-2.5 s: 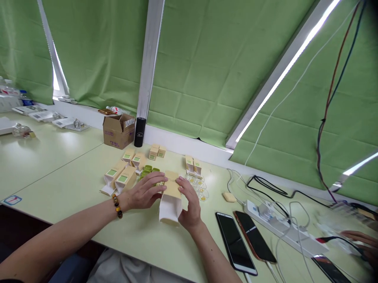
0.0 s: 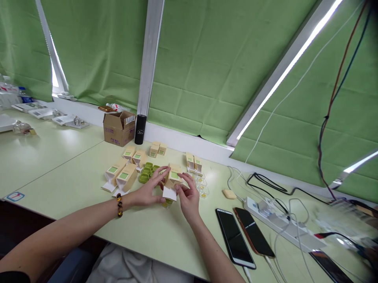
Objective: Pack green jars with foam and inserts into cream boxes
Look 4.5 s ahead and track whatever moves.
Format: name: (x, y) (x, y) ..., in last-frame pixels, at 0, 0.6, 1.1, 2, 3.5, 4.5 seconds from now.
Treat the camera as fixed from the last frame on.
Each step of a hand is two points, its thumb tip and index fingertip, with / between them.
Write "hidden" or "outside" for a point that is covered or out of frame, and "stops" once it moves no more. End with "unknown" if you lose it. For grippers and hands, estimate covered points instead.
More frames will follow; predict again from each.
cream cardboard box: (174, 177) (171, 174) (170, 174) (170, 176) (163, 169) (160, 172)
left hand: (168, 201)/(171, 169) (166, 185)/(167, 168) (166, 184)/(166, 169) (165, 185)/(167, 171) (163, 176)/(162, 167) (159, 179)/(157, 168)
right hand: (177, 185)/(178, 175) (175, 189)/(175, 176) (171, 190)/(173, 176) (175, 188)/(174, 179) (166, 203)/(158, 192) (170, 202)/(169, 193)

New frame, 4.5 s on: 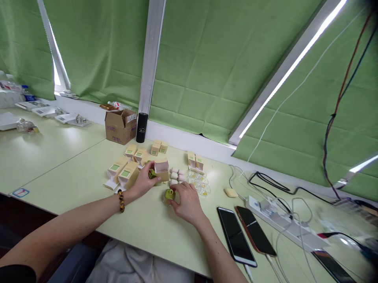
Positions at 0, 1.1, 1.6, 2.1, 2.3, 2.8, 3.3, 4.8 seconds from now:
cream cardboard box: (161, 171) (171, 192) (170, 193) (168, 195) stops
green jar with clear cover: (169, 196) (190, 178) (181, 182) (177, 184) (174, 186) (169, 191) (168, 193) hidden
left hand: (161, 177)/(158, 166) (167, 189)/(172, 189) (167, 187)/(171, 180) (162, 188)/(171, 175) (160, 189)/(170, 174) (162, 189)/(172, 174) (162, 189)/(173, 174) (168, 187)/(167, 178)
right hand: (171, 200)/(170, 191) (191, 184)/(202, 176) (185, 188)/(193, 178) (179, 190)/(182, 179) (177, 192)/(177, 183) (174, 194)/(172, 191) (174, 190)/(171, 191) (175, 188)/(179, 179)

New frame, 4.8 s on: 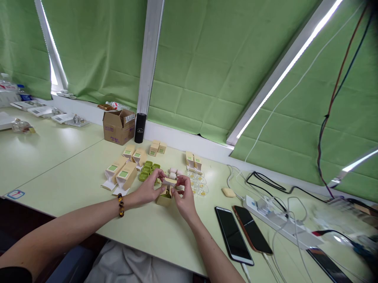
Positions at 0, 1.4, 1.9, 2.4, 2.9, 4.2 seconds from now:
left hand: (166, 187)/(165, 178) (163, 188)/(165, 187) (162, 194)/(163, 192) (160, 195)/(161, 195) (158, 195)/(160, 196) (155, 187)/(161, 186)
right hand: (173, 189)/(178, 179) (173, 192)/(173, 192) (171, 195)/(171, 196) (171, 197)/(171, 198) (171, 199)/(170, 200) (175, 199)/(174, 191)

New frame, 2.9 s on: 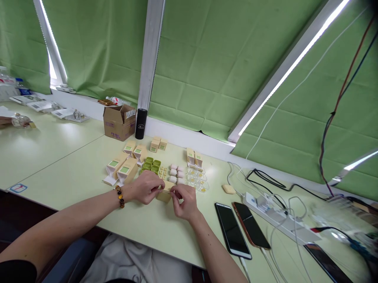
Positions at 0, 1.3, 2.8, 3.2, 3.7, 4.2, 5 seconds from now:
cream cardboard box: (165, 193) (165, 191) (166, 188) (170, 188) (172, 162) (164, 152) (164, 147)
left hand: (159, 191)/(160, 192) (156, 182)/(162, 182) (161, 179)/(165, 176) (169, 196)/(176, 179) (165, 166)/(176, 157) (164, 152)/(167, 149) (169, 162)/(169, 155)
right hand: (172, 194)/(170, 196) (176, 195)/(175, 187) (184, 184)/(182, 178) (186, 182)/(184, 175) (185, 182)/(184, 175) (181, 182)/(180, 176) (178, 184)/(176, 177)

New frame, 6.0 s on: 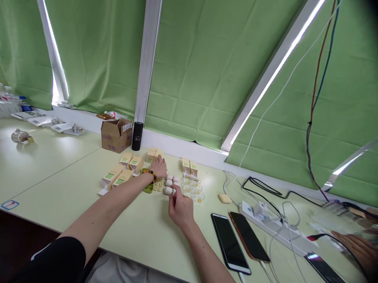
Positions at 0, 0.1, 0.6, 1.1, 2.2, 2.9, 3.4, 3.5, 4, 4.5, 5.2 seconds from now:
green square jar base: (149, 186) (149, 186) (149, 186) (148, 186) (160, 191) (162, 190) (161, 189) (161, 189) (160, 189) (154, 176) (154, 177)
left hand: (166, 170)/(165, 159) (169, 169)/(168, 162) (155, 200)/(152, 203) (147, 191)/(146, 193) (149, 193)/(152, 198) (156, 193)/(165, 185) (158, 192)/(161, 183) (158, 192)/(161, 183) (159, 197)/(164, 182) (155, 182)/(157, 171) (152, 179)/(158, 173)
right hand: (172, 195)/(171, 188) (172, 196)/(170, 188) (166, 202)/(163, 204) (163, 209)/(159, 208) (164, 199)/(166, 188) (167, 194)/(165, 199) (165, 195)/(161, 193) (163, 196)/(160, 192) (163, 195)/(164, 200) (164, 197)/(160, 198) (163, 201)/(158, 195)

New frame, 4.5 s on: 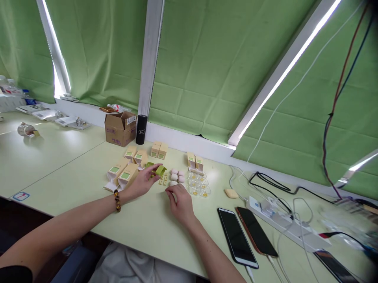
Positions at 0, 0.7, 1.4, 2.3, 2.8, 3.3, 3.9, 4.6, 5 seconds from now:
green square jar base: (160, 171) (160, 172) (161, 172) (167, 188) (167, 190) (167, 190) (166, 183) (167, 187) (167, 187)
small yellowish insert: (165, 184) (165, 183) (167, 186) (169, 189) (170, 191) hidden hidden hidden hidden
left hand: (160, 176)/(162, 166) (157, 173)/(163, 167) (158, 175)/(164, 168) (166, 197)/(166, 182) (166, 199)/(167, 184) (166, 200)/(167, 185) (166, 191)/(168, 178) (164, 183)/(162, 186) (164, 183)/(161, 187)
right hand: (169, 191)/(165, 192) (168, 194)/(163, 189) (173, 191)/(166, 188) (172, 193)/(169, 189) (173, 191)/(170, 190) (172, 191)/(169, 191) (172, 193)/(175, 180) (171, 192)/(171, 181) (171, 192)/(171, 181)

